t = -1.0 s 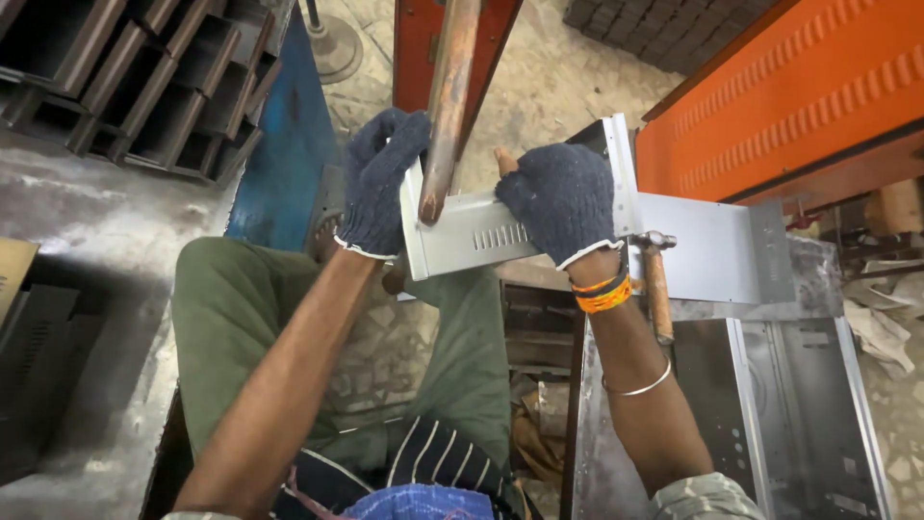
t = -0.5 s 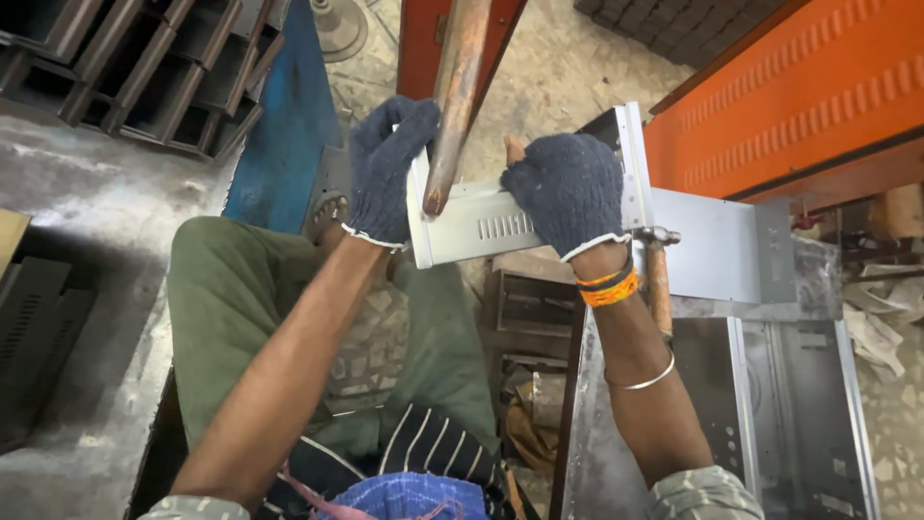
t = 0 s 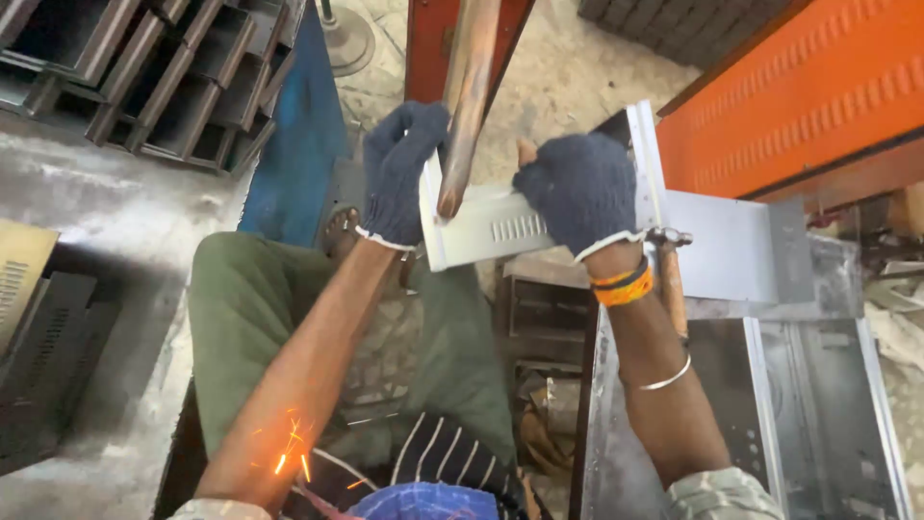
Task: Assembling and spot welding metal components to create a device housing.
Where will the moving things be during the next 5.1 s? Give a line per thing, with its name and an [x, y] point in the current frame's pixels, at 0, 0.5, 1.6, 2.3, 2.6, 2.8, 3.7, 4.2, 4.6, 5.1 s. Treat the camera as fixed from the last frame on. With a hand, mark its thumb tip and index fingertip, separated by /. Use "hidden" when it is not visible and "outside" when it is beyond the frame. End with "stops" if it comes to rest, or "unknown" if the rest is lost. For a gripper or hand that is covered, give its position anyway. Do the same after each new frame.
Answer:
vented gray sheet-metal housing: [537, 207] [528, 178] [446, 275] [366, 186] [343, 157] [339, 155] [345, 161] [352, 151] [365, 126] [369, 114]
left hand: [435, 118]/[440, 140] [422, 75]/[425, 109] [281, 208]/[290, 192] [440, 163]/[392, 190] [428, 128]/[384, 150] [421, 119]/[379, 136] [420, 124]/[383, 145] [424, 115]/[383, 136] [438, 88]/[402, 103] [448, 72]/[409, 87]
right hand: [515, 167]/[541, 181] [504, 132]/[531, 152] [627, 220]/[595, 247] [524, 180]/[495, 172] [498, 138]/[488, 178] [501, 135]/[493, 177] [504, 136]/[496, 175] [504, 128]/[496, 164] [517, 102]/[497, 136] [512, 106]/[497, 139]

